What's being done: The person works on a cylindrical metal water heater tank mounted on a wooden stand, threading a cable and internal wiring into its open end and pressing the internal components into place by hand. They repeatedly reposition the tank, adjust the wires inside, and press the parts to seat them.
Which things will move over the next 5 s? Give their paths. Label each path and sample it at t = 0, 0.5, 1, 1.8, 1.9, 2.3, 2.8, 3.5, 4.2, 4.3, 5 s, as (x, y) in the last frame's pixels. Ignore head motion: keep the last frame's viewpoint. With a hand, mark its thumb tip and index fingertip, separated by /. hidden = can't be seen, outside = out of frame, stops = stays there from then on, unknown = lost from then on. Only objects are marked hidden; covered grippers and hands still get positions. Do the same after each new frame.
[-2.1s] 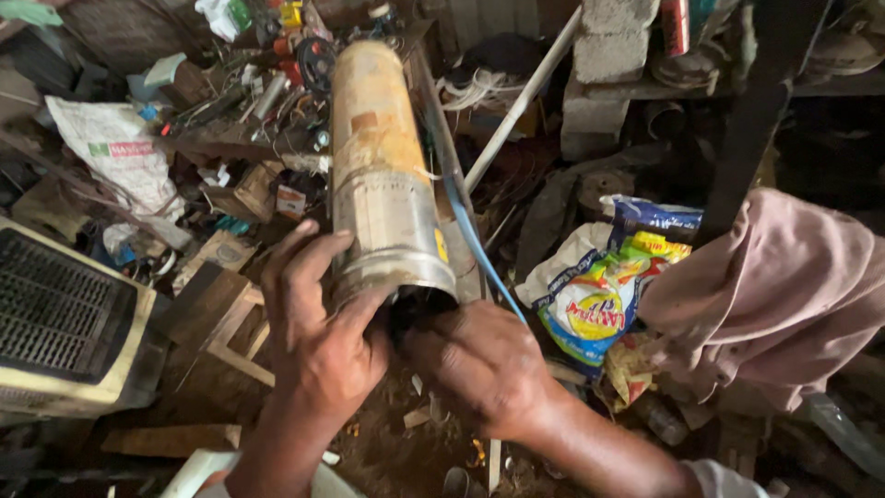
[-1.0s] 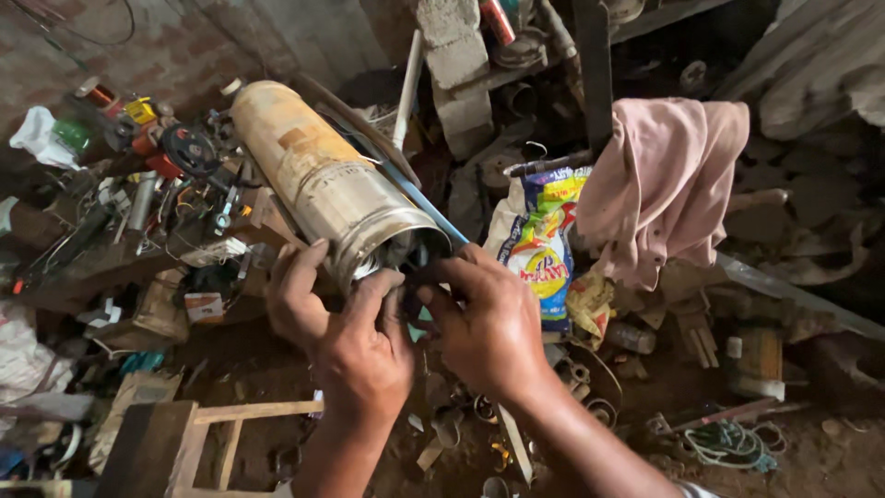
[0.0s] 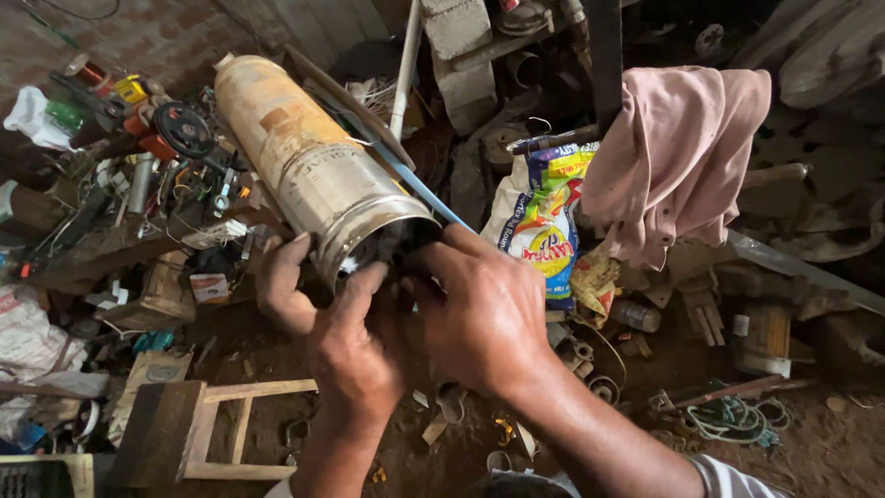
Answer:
black cylindrical component with wires: (393, 268) (392, 266) (394, 265) (392, 273) (393, 273) (403, 270) (412, 266) (393, 288) (394, 271) (400, 263) (422, 223)
blue-grey flat cable: (445, 213) (443, 210) (444, 208) (455, 209) (458, 211) (461, 201) (463, 197) (419, 239) hidden hidden hidden
left hand: (391, 285)/(382, 264) (378, 285)/(374, 263) (381, 291)/(375, 266) (399, 279)/(372, 258) (398, 279)/(373, 257) (406, 280)/(381, 255) (422, 290)/(373, 255) (406, 284)/(405, 299) (420, 289)/(406, 300) (411, 288)/(375, 277) (425, 254)/(415, 231)
right hand: (412, 285)/(417, 268) (416, 284)/(415, 268) (416, 284)/(410, 270) (418, 299)/(411, 277) (421, 297)/(418, 280) (436, 284)/(423, 260) (446, 283)/(453, 265) (446, 255)/(443, 245) (411, 233)/(409, 231) (427, 235)/(426, 233) (436, 233)/(434, 230)

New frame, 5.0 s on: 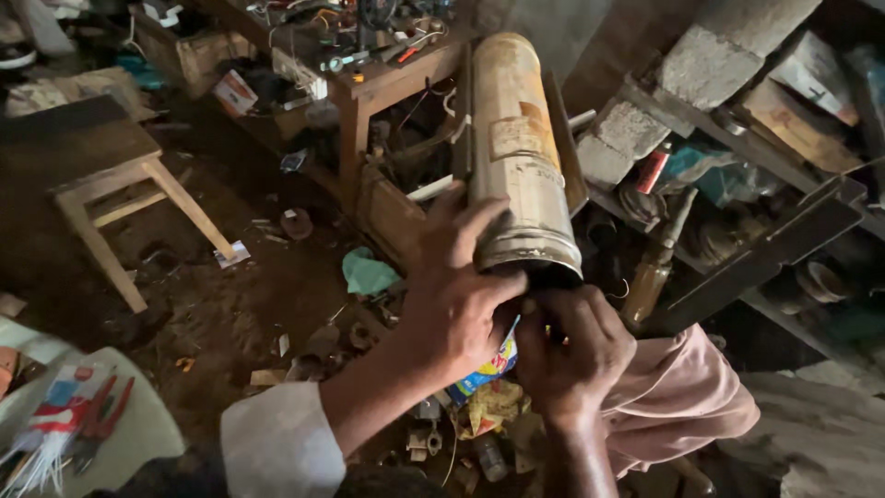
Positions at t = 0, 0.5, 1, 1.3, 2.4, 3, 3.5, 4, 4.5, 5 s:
black cylindrical component with wires: (532, 285) (511, 292) (493, 298) (479, 303) (468, 296) (486, 294) (493, 296) (495, 288) (509, 292) hidden
blue-grey flat cable: hidden hidden (530, 340) (525, 370) (534, 358) (484, 356) hidden hidden hidden hidden
left hand: (504, 300)/(520, 284) (501, 320)/(508, 277) (489, 321)/(478, 296) (483, 317)/(485, 284) (461, 314)/(486, 264) (468, 313)/(477, 281) (475, 315)/(490, 283) (470, 308)/(472, 294) (490, 288)/(500, 264) (489, 293)/(514, 279)
right hand: (535, 301)/(540, 300) (520, 313)/(531, 313) (525, 355)/(540, 351) (511, 376)/(525, 372) (538, 342)/(561, 335) (492, 308)/(581, 257) (533, 285)/(572, 260) (515, 315)/(509, 276) (518, 334)/(519, 312) (529, 298)/(537, 291)

